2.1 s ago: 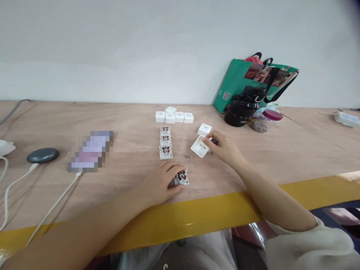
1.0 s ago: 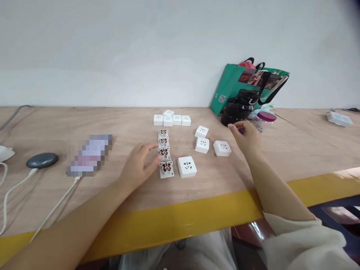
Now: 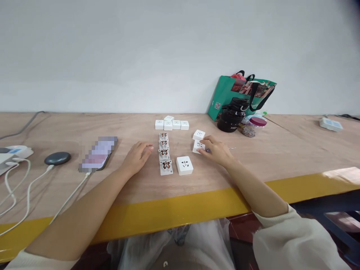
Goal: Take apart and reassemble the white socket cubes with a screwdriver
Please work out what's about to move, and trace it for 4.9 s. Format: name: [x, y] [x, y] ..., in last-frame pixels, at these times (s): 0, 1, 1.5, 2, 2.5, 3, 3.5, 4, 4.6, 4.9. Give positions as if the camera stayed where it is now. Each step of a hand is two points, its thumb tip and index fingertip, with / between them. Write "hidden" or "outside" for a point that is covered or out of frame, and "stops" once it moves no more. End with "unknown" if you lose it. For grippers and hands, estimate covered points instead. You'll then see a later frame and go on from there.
screwdriver with purple and red handle: [213, 150] [196, 171] [196, 172] [230, 157] [212, 158] [195, 168] [196, 166] [188, 156] stops
white socket cube cover: [184, 165] [178, 171] [176, 172] stops
left hand: [152, 148]/[153, 146] [177, 185]/[175, 158] [176, 185]/[177, 162] [176, 184]/[177, 162] [175, 184]/[178, 163] [177, 186]/[179, 164] stops
right hand: [199, 149]/[200, 143] [178, 184]/[174, 165] [180, 184]/[174, 163] [216, 155]/[213, 157] [201, 157]/[200, 161] [182, 172]/[179, 176] [186, 167]/[181, 166] [191, 137]/[189, 141] [193, 136]/[191, 141] [194, 137]/[191, 143]

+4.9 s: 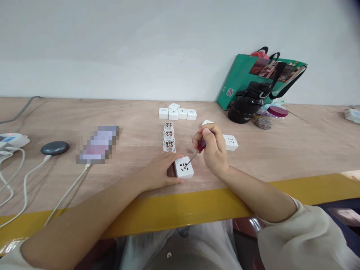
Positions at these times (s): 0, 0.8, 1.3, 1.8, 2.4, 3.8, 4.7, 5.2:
screwdriver with purple and red handle: [199, 150] [191, 153] [191, 152] [192, 151] stops
left hand: [184, 183]/[185, 158] [184, 179]/[191, 165] stops
right hand: [205, 129]/[201, 135] [194, 144]/[182, 139] [196, 146]/[181, 136] [190, 150]/[182, 140] [190, 147]/[183, 137] [191, 148]/[184, 132] [192, 149]/[184, 131] [190, 152]/[186, 130]

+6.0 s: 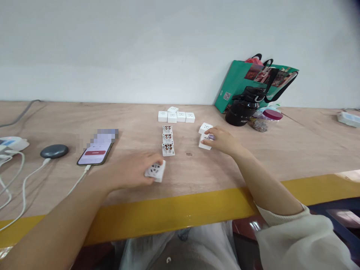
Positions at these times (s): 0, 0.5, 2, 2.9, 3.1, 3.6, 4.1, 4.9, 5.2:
screwdriver with purple and red handle: [213, 138] [212, 143] [192, 161] [198, 160] [209, 140] [221, 139] [215, 142] [191, 154] [190, 155]
white socket cube cover: [156, 170] [138, 137] [138, 133] stops
white socket cube cover: [205, 142] [201, 142] [175, 156] [178, 157] [179, 159] [179, 161] [177, 160] [177, 164] [177, 164]
left hand: [152, 177]/[164, 164] [135, 141]/[139, 135] [176, 169]/[175, 147] [176, 168]/[177, 149] [176, 171]/[176, 150] [177, 173]/[179, 154] [175, 171]/[176, 154] [176, 174]/[177, 157] [177, 174]/[178, 158]
right hand: [205, 140]/[205, 135] [205, 146]/[199, 137] [180, 165]/[171, 152] [189, 171]/[178, 145] [203, 141]/[199, 138] [205, 135]/[205, 136] [202, 137]/[198, 136] [177, 160]/[178, 159] [179, 160]/[178, 162]

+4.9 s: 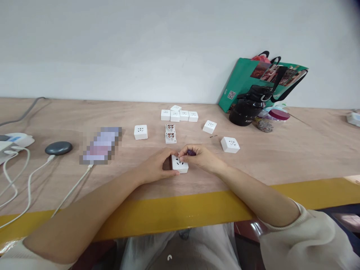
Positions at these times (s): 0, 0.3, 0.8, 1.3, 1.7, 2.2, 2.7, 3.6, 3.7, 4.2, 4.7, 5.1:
screwdriver with purple and red handle: [193, 153] [192, 155] [201, 143] [198, 144] [197, 144] [188, 146] stops
right hand: [179, 159]/[181, 158] [181, 159]/[180, 161] [189, 148]/[186, 148] [206, 123]/[202, 133] [204, 124]/[201, 135] [190, 135]/[181, 128] [189, 139]/[180, 128] [185, 143]/[177, 129] [190, 140]/[178, 125] [185, 145]/[177, 132] [189, 143]/[179, 127] [187, 143]/[179, 127]

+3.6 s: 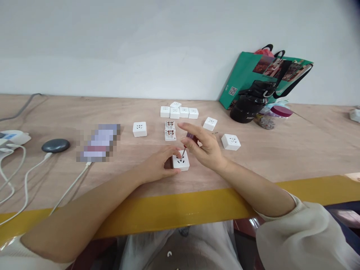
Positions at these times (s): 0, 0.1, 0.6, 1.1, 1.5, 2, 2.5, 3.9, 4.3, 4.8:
screwdriver with purple and red handle: [187, 143] [187, 142] [187, 143] [186, 143] [187, 141] [187, 141] [190, 141] hidden [205, 130] [202, 134]
white socket cube cover: [181, 160] [181, 160] [181, 160] [181, 160] [181, 160] [181, 161] [180, 161] [142, 140] [138, 139] [136, 138]
white socket cube cover: [210, 124] [210, 124] [210, 124] [210, 124] [210, 124] [210, 124] [210, 124] [208, 124] [199, 128] [193, 131]
left hand: [179, 170]/[180, 160] [179, 171]/[180, 160] [179, 170]/[180, 160] [180, 171]/[181, 161] [179, 171]/[181, 161] [179, 172]/[181, 161] [179, 171]/[182, 160] [138, 145]/[142, 144] [129, 142]/[136, 142] [171, 149]/[173, 138]
right hand: [184, 140]/[176, 125] [189, 137]/[178, 121] [185, 142]/[177, 129] [188, 140]/[179, 123] [186, 140]/[179, 124] [186, 141]/[180, 124] [185, 139]/[185, 126] [211, 128]/[210, 126] [204, 131]/[202, 128] [196, 136]/[195, 130]

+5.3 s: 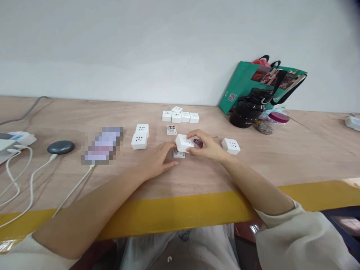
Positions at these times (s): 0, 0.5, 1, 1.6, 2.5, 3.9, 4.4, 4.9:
screwdriver with purple and red handle: [200, 143] [192, 153] [227, 138] [209, 137] [195, 159] [191, 156] stops
white socket cube cover: [184, 143] [178, 152] [180, 155] [181, 158] [178, 159] [181, 162] stops
left hand: [177, 162]/[178, 148] [177, 161]/[176, 143] [178, 165]/[177, 149] [181, 167]/[180, 153] [163, 156]/[172, 141] [183, 170]/[183, 153] stops
right hand: [189, 149]/[187, 139] [183, 159]/[176, 151] [213, 135]/[209, 136] [201, 140]/[199, 141] [175, 166]/[173, 165] [185, 158]/[181, 163] stops

